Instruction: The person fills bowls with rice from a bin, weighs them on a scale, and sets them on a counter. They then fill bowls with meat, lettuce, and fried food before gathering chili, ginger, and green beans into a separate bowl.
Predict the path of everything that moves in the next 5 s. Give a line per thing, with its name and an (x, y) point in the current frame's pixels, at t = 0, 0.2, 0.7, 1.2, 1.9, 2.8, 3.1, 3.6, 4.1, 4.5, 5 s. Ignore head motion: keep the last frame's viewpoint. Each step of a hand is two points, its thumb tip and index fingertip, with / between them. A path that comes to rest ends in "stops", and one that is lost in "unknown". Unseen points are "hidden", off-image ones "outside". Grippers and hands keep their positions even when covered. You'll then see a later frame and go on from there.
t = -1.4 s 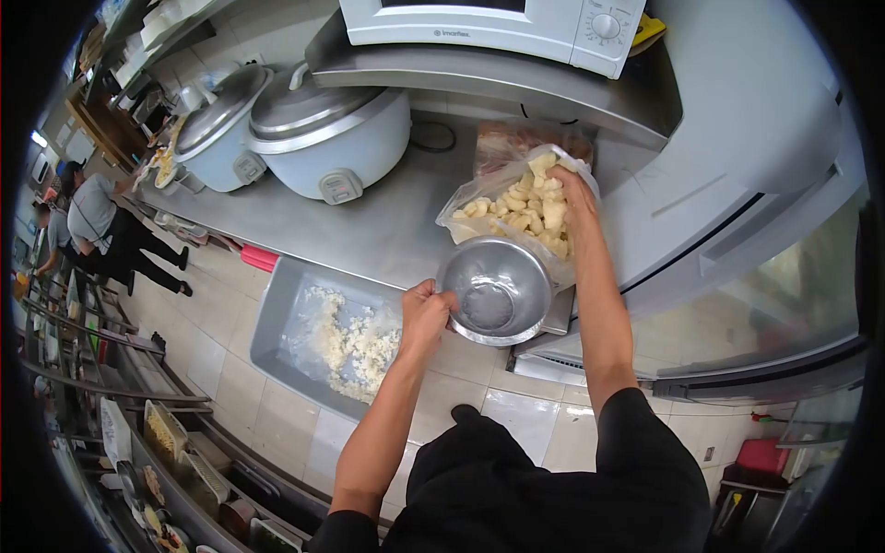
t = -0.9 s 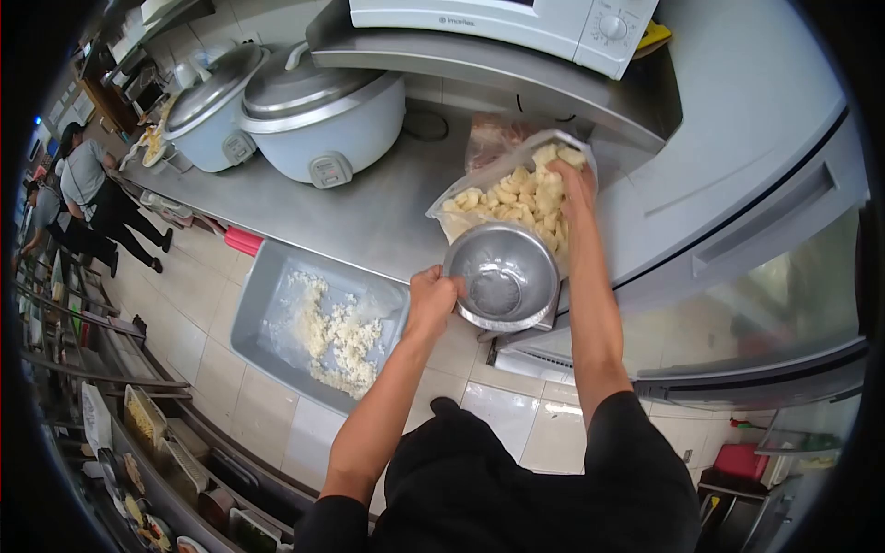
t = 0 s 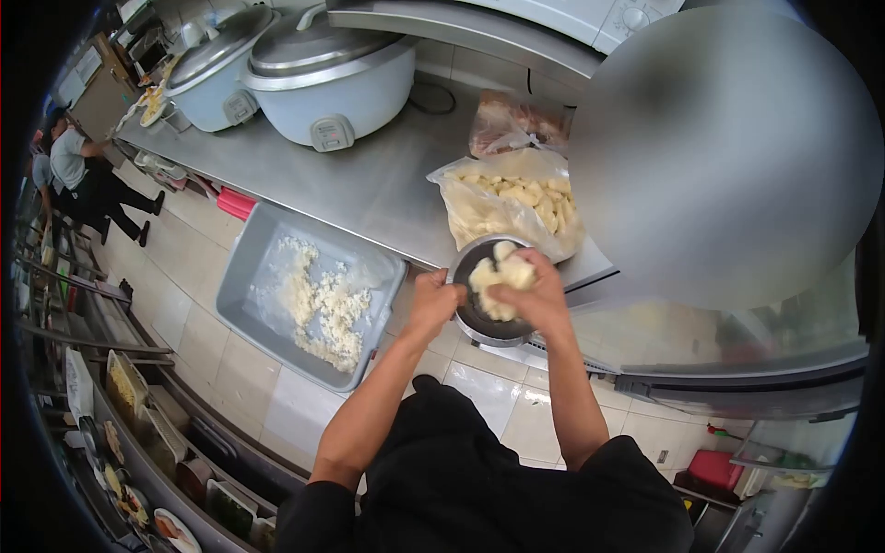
steel mixing bowl: (498, 290) (472, 296) (317, 388) outside outside outside outside outside outside outside outside
handful of pale fried food pieces: (501, 278) (478, 296) (319, 383) outside outside outside outside outside outside outside outside
left hand: (462, 289)/(462, 288) (437, 310)/(441, 301) (306, 420)/(297, 402) outside outside outside outside outside outside outside outside
right hand: (493, 287)/(506, 256) (480, 280)/(495, 250) (549, 163)/(557, 159) (261, 330)/(266, 315) (181, 430)/(180, 424) outside outside unknown

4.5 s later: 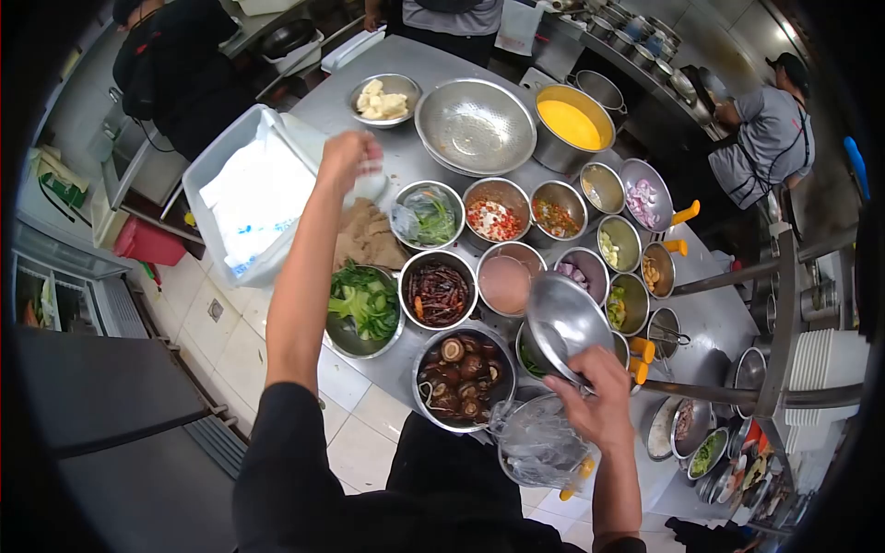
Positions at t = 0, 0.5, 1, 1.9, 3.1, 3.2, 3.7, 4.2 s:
steel mixing bowl: (567, 326) (319, 367) (328, 373) (396, 333) (408, 320) (411, 320) (465, 322) (428, 321)
pinch of dried red chilies: hidden hidden (430, 294) (395, 335) (413, 330) (416, 330) (476, 340) (443, 335)
pinch of ginger strips: hidden hidden hidden hidden (511, 269) (510, 266) (460, 338) (429, 334)
left hand: (369, 128)/(372, 136) (278, 381)/(283, 358) (290, 393)/(292, 387) (354, 353)/(358, 347) (368, 335)/(372, 330) (371, 336)/(376, 331) (429, 334)/(433, 330) (392, 336)/(395, 329)
right hand: (556, 375)/(575, 369) (442, 347)/(441, 326) (435, 298)/(426, 280) (419, 322)/(406, 305) (515, 272)/(510, 260) (519, 266)/(517, 259) (500, 316)/(495, 304) (559, 348)/(555, 343)

